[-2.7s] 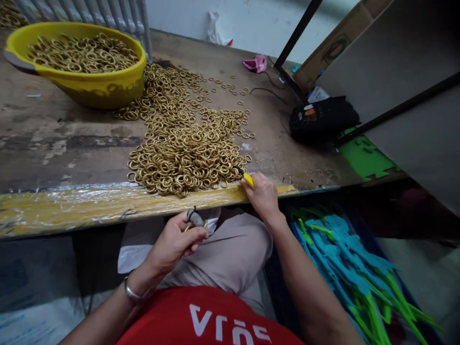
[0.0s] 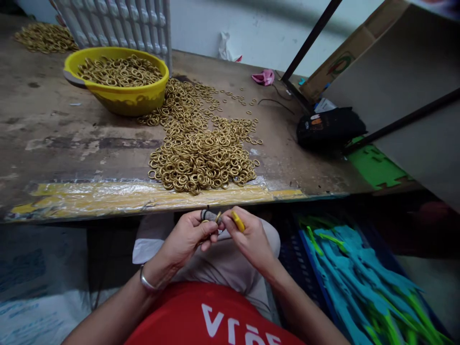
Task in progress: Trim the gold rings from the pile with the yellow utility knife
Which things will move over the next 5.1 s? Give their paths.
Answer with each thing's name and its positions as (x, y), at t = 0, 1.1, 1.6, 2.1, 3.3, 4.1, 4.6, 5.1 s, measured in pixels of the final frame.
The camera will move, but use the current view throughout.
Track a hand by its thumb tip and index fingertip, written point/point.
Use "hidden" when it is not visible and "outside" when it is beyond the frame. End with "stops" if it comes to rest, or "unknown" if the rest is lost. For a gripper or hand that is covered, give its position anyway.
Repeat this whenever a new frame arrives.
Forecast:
yellow utility knife: (238, 221) (235, 192) (238, 200) (227, 221) (233, 206) (226, 219) (223, 184) (236, 188)
handful of gold rings: (203, 224) (186, 228) hidden hidden (199, 221) (196, 229) (195, 222) (195, 215)
gold ring: hidden hidden (219, 208) (214, 217) hidden hidden hidden hidden
gold ring: hidden hidden hidden (227, 187) (214, 210) (216, 222) hidden hidden
left hand: (222, 223)/(220, 228) (194, 232)/(187, 233) (211, 223)/(209, 214) (213, 217)/(213, 222) (214, 219)/(211, 214) (215, 234)/(212, 239) (207, 212)/(208, 216) (211, 196)/(211, 201)
right hand: (225, 220)/(223, 227) (232, 192)/(232, 193) (223, 199)/(230, 206) (224, 222)/(223, 226) (217, 200)/(224, 209) (240, 218)/(235, 219) (223, 184)/(221, 183) (221, 190)/(223, 196)

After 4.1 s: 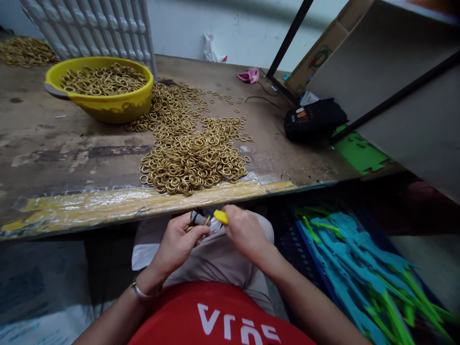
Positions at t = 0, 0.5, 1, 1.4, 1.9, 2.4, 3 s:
yellow utility knife: (221, 218) (215, 183) (226, 186) (220, 208) (233, 193) (212, 184) (220, 193)
handful of gold rings: (190, 229) (189, 222) (188, 216) (188, 218) (188, 222) (188, 225) (195, 204)
gold ring: hidden hidden (207, 194) (207, 203) (206, 221) hidden hidden
left hand: (208, 232)/(206, 237) (199, 212)/(201, 216) (202, 196)/(203, 201) (206, 203)/(207, 208) (208, 227)/(202, 234) (200, 208)/(202, 213) (209, 199)/(208, 201)
right hand: (234, 215)/(230, 216) (215, 184)/(214, 183) (212, 190)/(215, 195) (219, 209)/(214, 207) (241, 200)/(238, 202) (218, 187)/(215, 183) (212, 197)/(207, 198)

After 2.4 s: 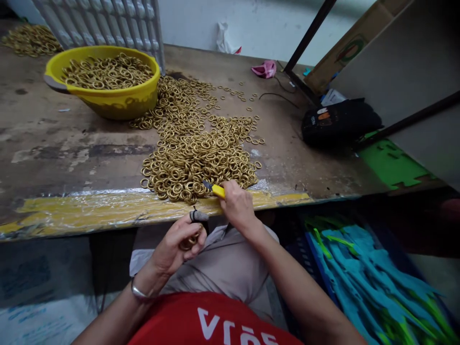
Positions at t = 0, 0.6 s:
yellow utility knife: (218, 191) (226, 204)
handful of gold rings: (188, 242) (197, 217)
left hand: (202, 223)/(204, 227) (213, 213)/(212, 213)
right hand: (224, 195)/(221, 190) (217, 208)/(211, 209)

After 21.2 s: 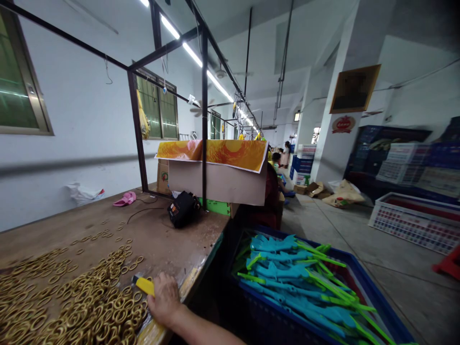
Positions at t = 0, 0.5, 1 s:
yellow utility knife: (145, 286) (148, 282) (141, 317)
right hand: (150, 299)/(153, 287) (153, 296)/(154, 289) (134, 332)/(127, 325)

